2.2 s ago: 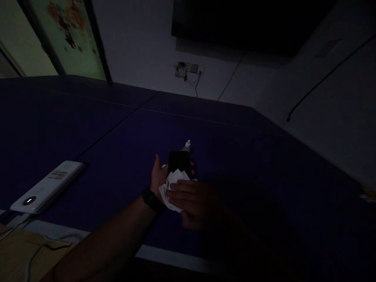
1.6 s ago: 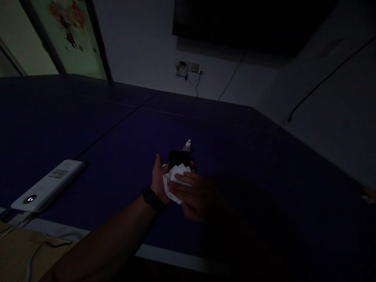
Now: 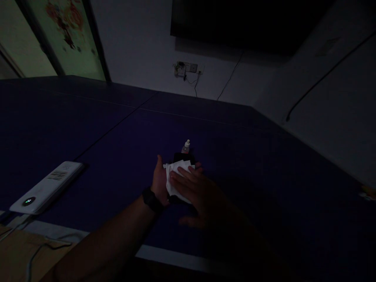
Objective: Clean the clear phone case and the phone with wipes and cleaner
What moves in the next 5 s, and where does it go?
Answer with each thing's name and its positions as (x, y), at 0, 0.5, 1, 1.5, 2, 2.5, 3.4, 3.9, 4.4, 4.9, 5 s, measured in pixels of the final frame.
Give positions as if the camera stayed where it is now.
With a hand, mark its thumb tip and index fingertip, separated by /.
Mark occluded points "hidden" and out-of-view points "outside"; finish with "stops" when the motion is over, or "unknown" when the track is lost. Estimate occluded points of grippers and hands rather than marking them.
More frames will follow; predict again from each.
grey-blue smartphone: (182, 177) (183, 179) (183, 183) (183, 187) (182, 183) (181, 179) (182, 177) (184, 178) (184, 194) stops
white wipe: (179, 180) (178, 187) (182, 185) (185, 181) (193, 177) (187, 197) (181, 188) (179, 191) (185, 181) (189, 173) (185, 183)
left hand: (160, 155)/(191, 159) (162, 157)/(192, 160) (163, 158)/(192, 162) (163, 157)/(191, 161) (162, 156)/(189, 158) (161, 154)/(189, 156) (161, 155)/(189, 157) (163, 156)/(191, 159) (173, 158)/(199, 164) unknown
right hand: (172, 228)/(168, 180) (175, 241)/(166, 187) (181, 236)/(169, 185) (185, 224)/(174, 177) (193, 204)/(182, 177) (195, 227)/(179, 198) (178, 224)/(170, 186) (174, 227)/(166, 188) (184, 205)/(178, 172) (184, 200)/(178, 170) (183, 204)/(176, 172)

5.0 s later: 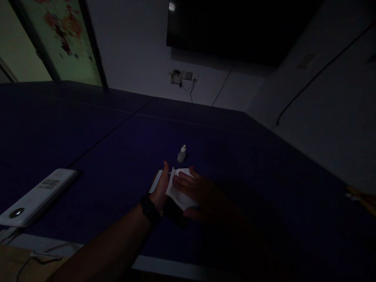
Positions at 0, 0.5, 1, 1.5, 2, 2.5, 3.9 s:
grey-blue smartphone: (180, 199) (180, 191) (180, 190) (181, 188) (180, 185) (180, 183) (181, 182)
white wipe: (182, 188) (186, 184) (189, 182) (192, 182) (190, 185) (190, 186) (178, 203)
left hand: (169, 163)/(194, 168) (165, 160)/(190, 164) (164, 159)/(189, 163) (164, 159)/(189, 161) (162, 157)/(187, 159) (160, 157)/(183, 157) (158, 160)/(184, 159)
right hand: (180, 210)/(173, 177) (188, 200)/(180, 177) (190, 191)/(181, 173) (193, 187)/(183, 174) (193, 192)/(182, 181) (193, 188)/(181, 182) (173, 211)/(166, 191)

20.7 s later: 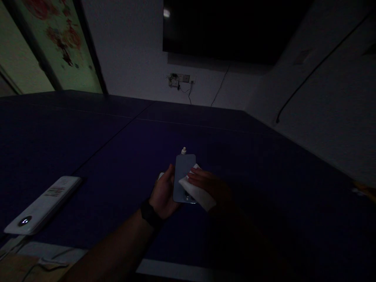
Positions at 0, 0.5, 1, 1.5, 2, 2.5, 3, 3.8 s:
grey-blue smartphone: (185, 179) (177, 175) stops
white wipe: (197, 188) (182, 195) (185, 188) (190, 194) (184, 195) (193, 194) (184, 197) (197, 178)
left hand: (175, 165)/(193, 165) (167, 164)/(188, 165) (167, 165)/(185, 164) (168, 165)/(188, 166) (167, 165)/(187, 165) (171, 165)/(190, 166) (169, 164)/(190, 166) (168, 164)/(186, 161)
right hand: (198, 205)/(184, 182) (188, 206)/(171, 189) (190, 205)/(177, 185) (188, 216)/(177, 192) (188, 211)/(177, 191) (192, 208)/(181, 192) (190, 209)/(176, 192) (196, 185)/(186, 170)

